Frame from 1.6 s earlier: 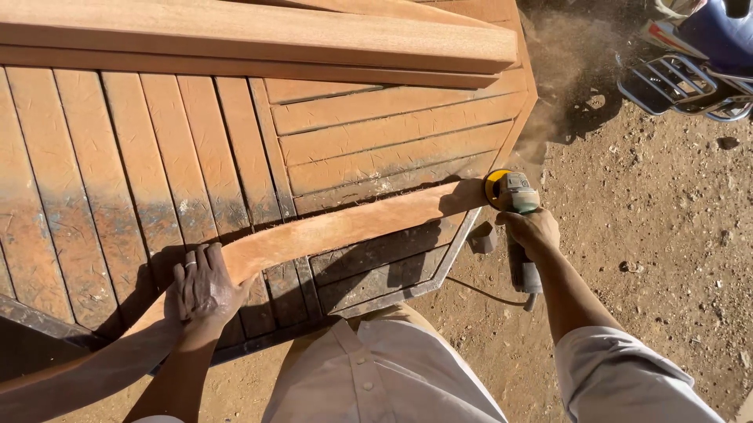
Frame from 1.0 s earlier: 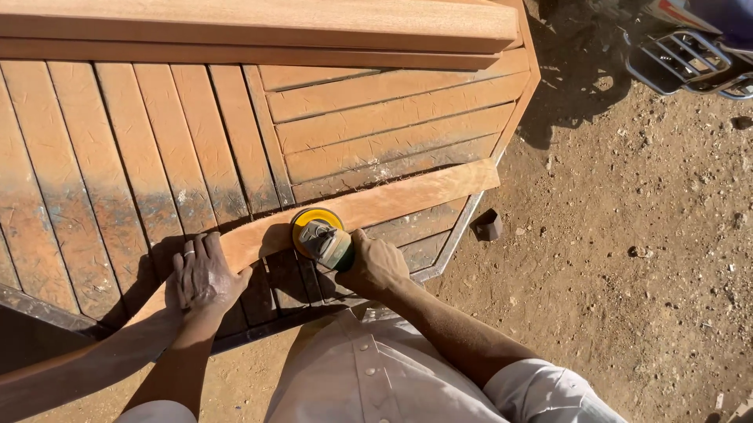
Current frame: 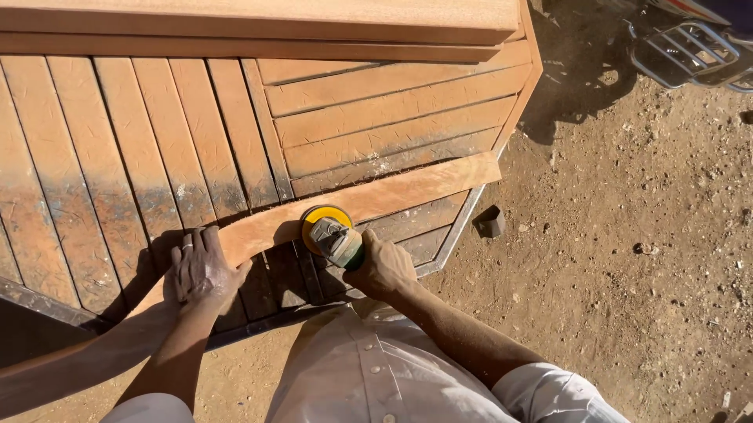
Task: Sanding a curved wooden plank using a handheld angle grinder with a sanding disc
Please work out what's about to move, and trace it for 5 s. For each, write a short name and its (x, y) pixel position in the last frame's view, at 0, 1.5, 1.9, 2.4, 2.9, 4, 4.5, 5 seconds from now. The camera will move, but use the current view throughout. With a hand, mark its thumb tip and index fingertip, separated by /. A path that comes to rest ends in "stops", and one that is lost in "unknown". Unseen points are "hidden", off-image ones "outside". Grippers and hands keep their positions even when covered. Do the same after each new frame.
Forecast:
angle grinder with yellow sanding disc: (346, 249) (484, 216) (514, 218) (384, 214) (556, 199) (472, 188) (542, 175) (425, 192)
right hand: (344, 272)/(364, 251) (461, 231)/(484, 225) (484, 223)/(511, 230) (387, 234)/(401, 212) (530, 207)/(546, 212) (458, 207)/(473, 193) (517, 186)/(532, 191) (420, 215)/(434, 191)

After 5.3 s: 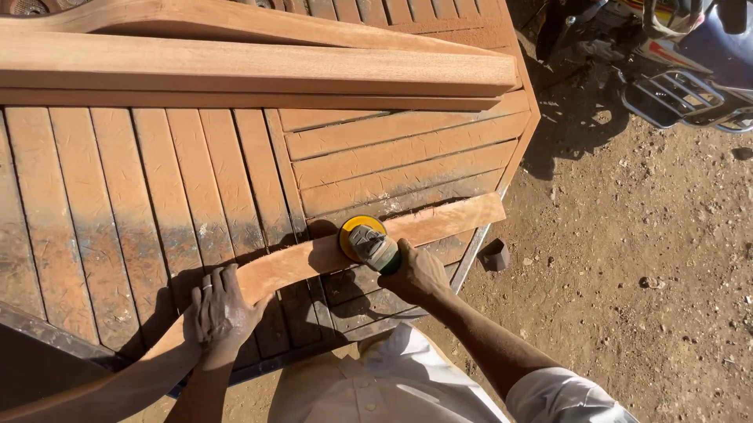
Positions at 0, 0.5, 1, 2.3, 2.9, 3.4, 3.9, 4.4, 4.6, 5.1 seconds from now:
curved wooden plank: (261, 275) (269, 271) (256, 276) (251, 278) (249, 280) (236, 293) (195, 330) (219, 307) (217, 308) (227, 302)
angle grinder with yellow sanding disc: (384, 256) (502, 246) (428, 250) (541, 255) (351, 290) (470, 254) (237, 325) (405, 274) (321, 299) (348, 270)
left hand: (272, 294)/(231, 269) (269, 294)/(240, 268) (220, 341)/(167, 314) (203, 357)/(150, 338) (207, 359)/(155, 331) (206, 359)/(161, 333) (176, 387)/(120, 362) (163, 391)/(122, 364) (153, 388)/(122, 364) (168, 384)/(129, 360)
right hand: (383, 282)/(399, 258) (472, 258)/(498, 257) (420, 275)/(434, 251) (517, 262)/(539, 266) (353, 312)/(372, 280) (438, 270)/(472, 266) (227, 356)/(257, 315) (371, 287)/(411, 279) (295, 327)/(332, 295) (322, 298)/(359, 276)

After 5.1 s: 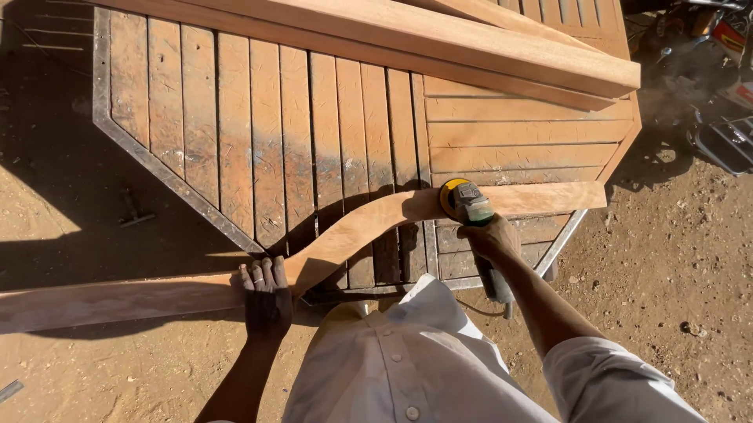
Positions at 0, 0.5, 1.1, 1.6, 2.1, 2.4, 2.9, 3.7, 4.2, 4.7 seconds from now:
curved wooden plank: (356, 229) (340, 240) (328, 258) (354, 231) (358, 227) (358, 227) (352, 237) (351, 237) (355, 231) (360, 223)
angle grinder with yellow sanding disc: (478, 216) (417, 205) (343, 215) (485, 174) (661, 183) (684, 196) (566, 176) (478, 163) (648, 157) (684, 238)
right hand: (454, 234)/(481, 225) (405, 235)/(433, 206) (339, 241)/(351, 217) (479, 194)/(485, 184) (640, 193)/(645, 195) (669, 212)/(687, 212) (555, 200)/(555, 187) (470, 182)/(471, 178) (627, 168)/(632, 169) (658, 247)/(675, 252)

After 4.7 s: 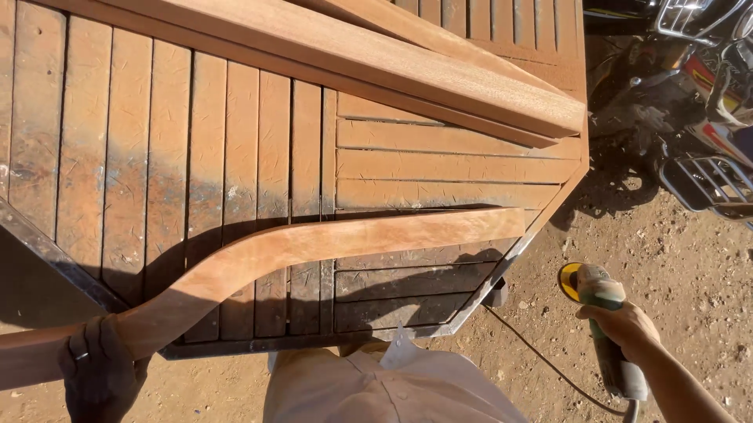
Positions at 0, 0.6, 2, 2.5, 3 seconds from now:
curved wooden plank: (235, 266) (309, 260) hidden hidden (245, 274)
angle grinder with yellow sanding disc: (606, 308) (551, 363) (496, 368) (509, 358) (531, 288)
left hand: (147, 337)/(109, 319) (212, 334)/(204, 288) unknown
right hand: (577, 315)/(596, 321) (525, 358)/(540, 359) (471, 375)/(486, 372) (481, 356)/(502, 356) (506, 289)/(525, 281)

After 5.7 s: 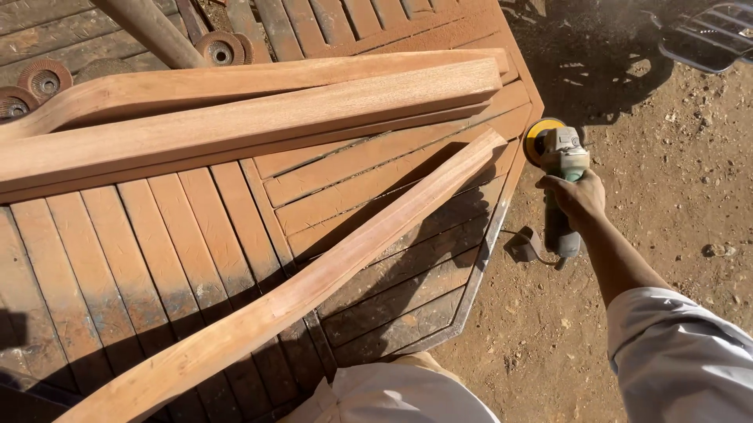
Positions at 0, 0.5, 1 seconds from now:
angle grinder with yellow sanding disc: (565, 179) (431, 257) (334, 360)
right hand: (536, 181)/(557, 175) (407, 277)/(425, 260) (330, 383)/(338, 342)

